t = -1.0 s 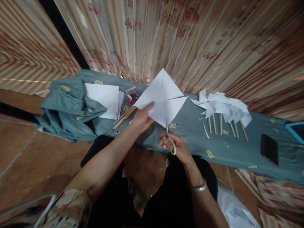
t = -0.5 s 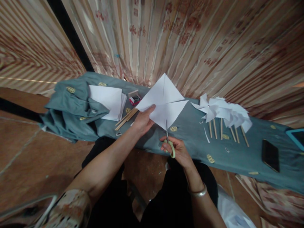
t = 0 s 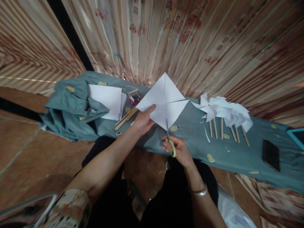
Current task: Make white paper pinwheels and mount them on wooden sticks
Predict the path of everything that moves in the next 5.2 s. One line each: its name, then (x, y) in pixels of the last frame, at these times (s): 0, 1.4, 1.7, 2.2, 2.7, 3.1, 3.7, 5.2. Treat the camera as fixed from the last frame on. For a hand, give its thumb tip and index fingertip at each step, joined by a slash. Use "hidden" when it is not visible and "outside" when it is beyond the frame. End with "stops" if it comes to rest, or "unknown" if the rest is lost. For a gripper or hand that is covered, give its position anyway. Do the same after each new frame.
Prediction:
white paper square with diagonal slits: (164, 103) (167, 107) (168, 109) (170, 109) (171, 111) (171, 111) (170, 110) (167, 122)
green-handled scissors: (169, 139) (172, 140) (173, 139) (174, 140) (174, 140) (173, 139) (174, 139) (197, 135)
left hand: (157, 106)/(156, 103) (161, 111)/(160, 109) (162, 112)/(162, 112) (164, 112)/(163, 110) (166, 114)/(164, 112) (165, 114)/(164, 112) (164, 114)/(163, 112) (167, 121)/(165, 119)
right hand: (162, 143)/(162, 142) (164, 141)/(164, 140) (164, 140)/(164, 139) (166, 139)/(163, 141) (166, 139)/(167, 142) (163, 141)/(169, 142) (163, 140)/(168, 145) (195, 140)/(204, 136)

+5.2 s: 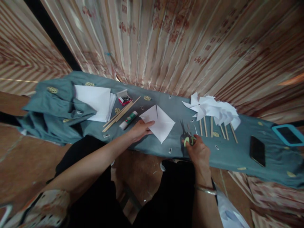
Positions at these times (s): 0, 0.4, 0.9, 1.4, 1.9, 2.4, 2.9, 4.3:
green-handled scissors: (186, 135) (182, 135) stops
green and white glue stick: (129, 120) (129, 120) (129, 120) (129, 117) (131, 115) (132, 121) (139, 121) (159, 119)
white glue stick cap: (123, 126) (123, 126) (123, 126) (125, 126) (127, 125) (125, 112) (130, 113) (138, 122)
left hand: (156, 122)/(154, 120) (149, 134)/(145, 137) (143, 132)/(142, 135) (129, 122)/(131, 115) (129, 120)/(130, 115) (129, 116)/(131, 112) (137, 116)/(136, 112) (145, 124)/(148, 118)
right hand: (185, 139)/(193, 135) (182, 138)/(188, 137) (179, 138)/(184, 137) (158, 132)/(160, 128) (133, 132)/(135, 128) (136, 128)/(139, 126) (148, 129)/(149, 126) (153, 124)/(155, 124)

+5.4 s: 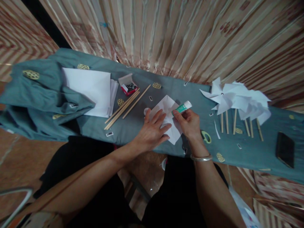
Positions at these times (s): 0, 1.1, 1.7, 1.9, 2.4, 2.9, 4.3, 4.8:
right hand: (173, 111)/(175, 114) (171, 115)/(176, 120) (173, 115)/(176, 120) (173, 115)/(176, 119) (174, 114)/(177, 118) (172, 113)/(174, 115) (173, 118)/(175, 118) (175, 110)/(176, 112)

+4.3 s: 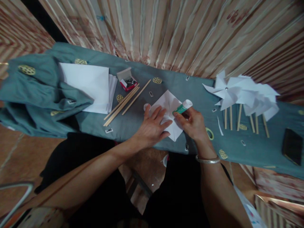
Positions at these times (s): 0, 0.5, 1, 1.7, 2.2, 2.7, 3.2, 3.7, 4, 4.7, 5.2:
green and white glue stick: (182, 109) (184, 104) (196, 101) (174, 106) (170, 106) (171, 106) (168, 107) (166, 108) (164, 108) (158, 110) (150, 112)
white glue stick cap: (146, 107) (146, 107) (148, 106) (151, 106) (151, 106) (147, 103) (148, 102) (150, 104) (150, 105) (145, 109) (137, 114)
left hand: (168, 135)/(171, 122) (168, 134)/(171, 122) (160, 120)/(164, 109) (153, 109)/(152, 101) (154, 111)/(152, 102) (152, 107)/(149, 97) (149, 102)/(147, 97) (152, 106)/(150, 99) (153, 109)/(150, 100) (150, 115)/(150, 105) (145, 116)/(145, 109)
right hand: (174, 114)/(176, 114) (176, 106)/(177, 107) (201, 97)/(194, 100) (177, 105)/(176, 105) (172, 104)/(173, 103) (173, 105)/(174, 104) (169, 107)/(171, 105) (169, 108)/(170, 105) (168, 109)/(169, 106) (163, 109)/(163, 108) (152, 111)/(154, 110)

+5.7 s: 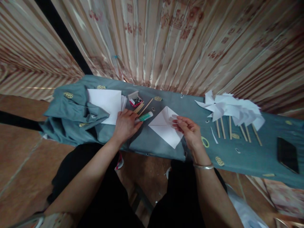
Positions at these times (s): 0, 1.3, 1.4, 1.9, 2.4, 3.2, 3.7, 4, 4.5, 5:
white paper square with diagonal slits: (168, 126) (171, 118) (171, 118) (170, 119) (170, 118) (170, 118) (173, 122) (174, 124) (177, 121) (175, 120)
left hand: (142, 122)/(139, 118) (168, 136)/(170, 132) (167, 136)/(170, 132) (166, 135)/(169, 133) (166, 134)/(168, 133) (166, 135)/(168, 134) (166, 135)/(167, 130) (162, 129)/(162, 124) (169, 143)/(171, 136) (166, 136)/(165, 138)
right hand: (177, 120)/(177, 118) (174, 132)/(174, 132) (174, 131)/(173, 131) (173, 129)/(172, 130) (175, 130)/(169, 124) (177, 129)/(170, 121) (183, 122)/(183, 115) (185, 125)/(185, 118) (188, 128)/(189, 123) (189, 126)/(185, 119)

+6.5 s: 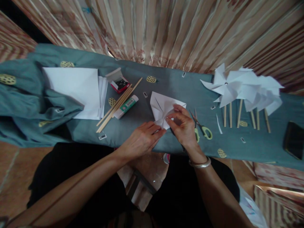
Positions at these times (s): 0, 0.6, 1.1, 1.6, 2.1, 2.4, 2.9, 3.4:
left hand: (160, 138)/(164, 133) (161, 138)/(164, 133) (161, 137)/(164, 133) (160, 137)/(162, 134) (160, 135)/(163, 132) (160, 133)/(163, 130) (149, 122)/(156, 119) (160, 132)/(161, 126)
right hand: (167, 118)/(167, 119) (166, 118)/(166, 119) (166, 118)/(165, 117) (167, 124)/(159, 117) (165, 127)/(158, 115) (182, 118)/(175, 106) (185, 110)/(184, 104) (182, 118)/(184, 108)

